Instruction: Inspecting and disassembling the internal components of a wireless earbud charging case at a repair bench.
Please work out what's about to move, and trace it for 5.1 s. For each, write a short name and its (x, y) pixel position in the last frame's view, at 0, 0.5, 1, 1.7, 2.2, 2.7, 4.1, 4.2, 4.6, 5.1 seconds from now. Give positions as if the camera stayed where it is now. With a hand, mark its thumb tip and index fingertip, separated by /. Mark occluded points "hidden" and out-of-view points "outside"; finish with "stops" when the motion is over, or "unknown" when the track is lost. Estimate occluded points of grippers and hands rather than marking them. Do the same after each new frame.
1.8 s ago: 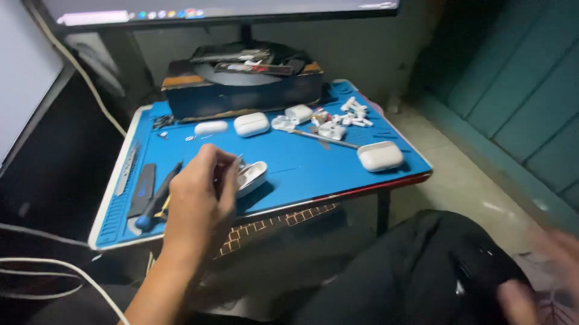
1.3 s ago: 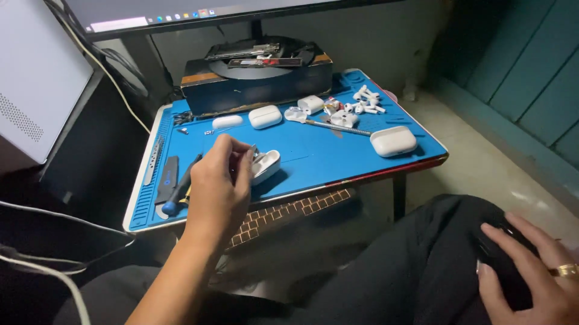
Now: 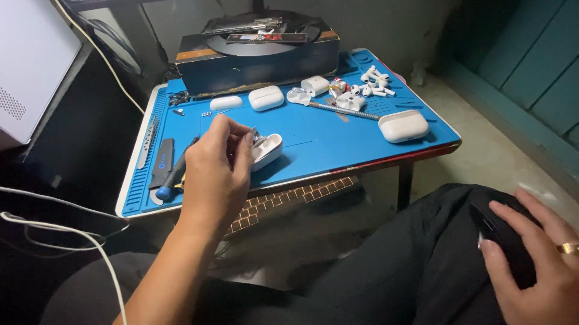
black computer mouse: (502, 239) (507, 244) (502, 245) (499, 242) (502, 245) (506, 243) (526, 248) (530, 250) (537, 245) (541, 247)
right hand: (491, 237)/(494, 203) (500, 241)/(496, 209) (490, 243)/(490, 208) (490, 242)/(486, 212) (491, 242)/(491, 210) (494, 244)/(502, 205) (509, 248)/(514, 213) (519, 255)/(520, 219) (529, 254)/(528, 215) (533, 258)/(531, 221)

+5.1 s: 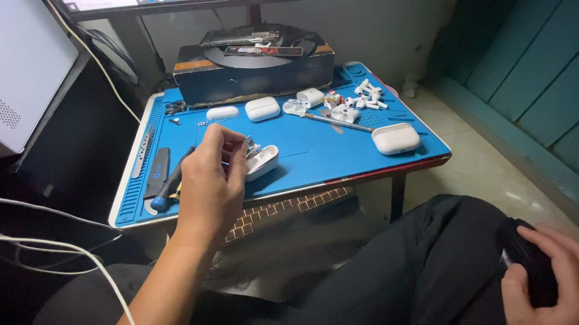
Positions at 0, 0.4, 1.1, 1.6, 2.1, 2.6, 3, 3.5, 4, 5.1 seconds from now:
black computer mouse: (527, 258) (529, 259) (527, 258) (524, 257) (516, 254) (513, 256) (509, 255) (506, 260) (506, 260) (513, 258)
right hand: (520, 269)/(517, 233) (522, 270)/(518, 231) (522, 268)/(520, 231) (517, 266)/(514, 229) (505, 261)/(505, 225) (503, 259)/(501, 225) (500, 255)/(498, 221) (494, 257)/(495, 225) (496, 262)/(492, 225) (506, 265)/(504, 228)

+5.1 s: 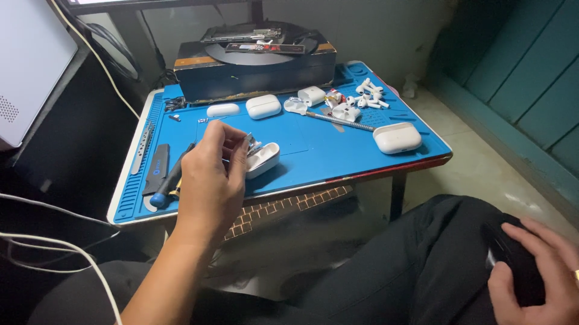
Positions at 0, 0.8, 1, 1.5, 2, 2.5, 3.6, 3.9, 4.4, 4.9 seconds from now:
white open earbud charging case: (263, 160) (263, 159) (263, 160) (263, 160) (263, 160) (264, 160) (263, 160) (263, 159) (262, 160) (268, 170)
right hand: (506, 266)/(504, 228) (505, 266)/(505, 228) (505, 267)/(505, 227) (503, 263)/(505, 227) (506, 266)/(508, 229) (509, 265)/(509, 229) (500, 259)/(502, 224) (498, 257)/(505, 222) (493, 253)/(500, 219) (506, 255)/(512, 223)

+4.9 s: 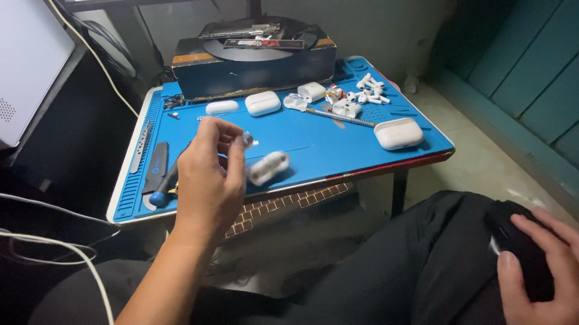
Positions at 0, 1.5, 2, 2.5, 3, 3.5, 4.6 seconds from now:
white open earbud charging case: (268, 168) (260, 162) (261, 160) (261, 160) (261, 160) (261, 160) (265, 156)
small metal case component: (247, 139) hidden (231, 159) (231, 159) (231, 159) (231, 159) hidden
black computer mouse: (518, 246) (517, 253) (523, 251) (528, 252) (533, 253) (535, 244) (516, 228)
left hand: (241, 139)/(243, 139) (273, 156)/(261, 146) (228, 319)/(240, 294) (206, 308)/(219, 297) (324, 228)/(323, 225) (346, 238)/(341, 234) (228, 156)/(228, 150)

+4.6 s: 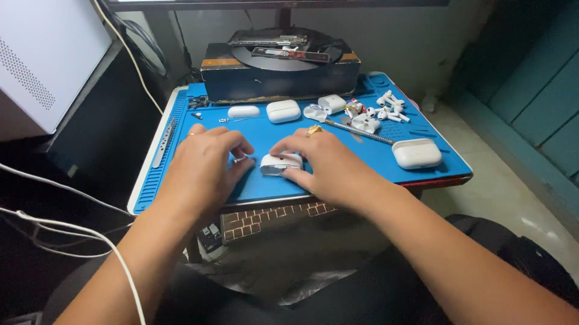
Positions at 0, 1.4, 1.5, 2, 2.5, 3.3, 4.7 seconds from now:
black computer mouse: (537, 266) (537, 266) (537, 266) (537, 266) (536, 285) (550, 293) (547, 292)
left hand: (247, 162)/(247, 156) (288, 147)/(293, 142) (287, 147)/(294, 143) (295, 157)/(294, 145) stops
right hand: (284, 172)/(271, 156) (289, 161)/(286, 156) (289, 161)/(286, 156) (316, 172)/(312, 142) (499, 286)/(524, 245) (528, 297)/(538, 260) (528, 298)/(531, 262)

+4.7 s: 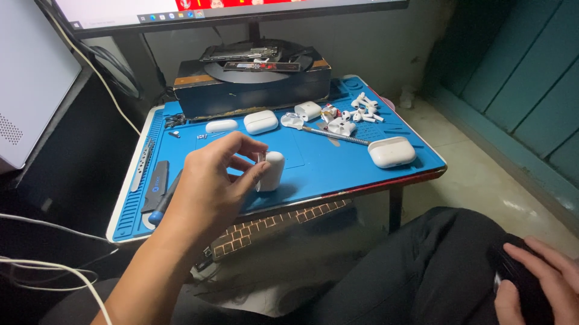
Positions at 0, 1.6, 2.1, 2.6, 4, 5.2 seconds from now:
white open earbud charging case: (271, 171) (272, 168) (272, 166) (266, 161) (276, 156) (281, 152)
small metal case component: (261, 157) (263, 157) (264, 157) (257, 151) (268, 146) hidden
black computer mouse: (519, 274) (510, 263) stops
left hand: (267, 166)/(265, 157) (268, 166)/(266, 154) (268, 166)/(269, 153) (263, 163)/(260, 148) (271, 160)/(269, 140) (270, 154)/(268, 142)
right hand: (508, 282)/(507, 246) (496, 265)/(522, 217) unknown

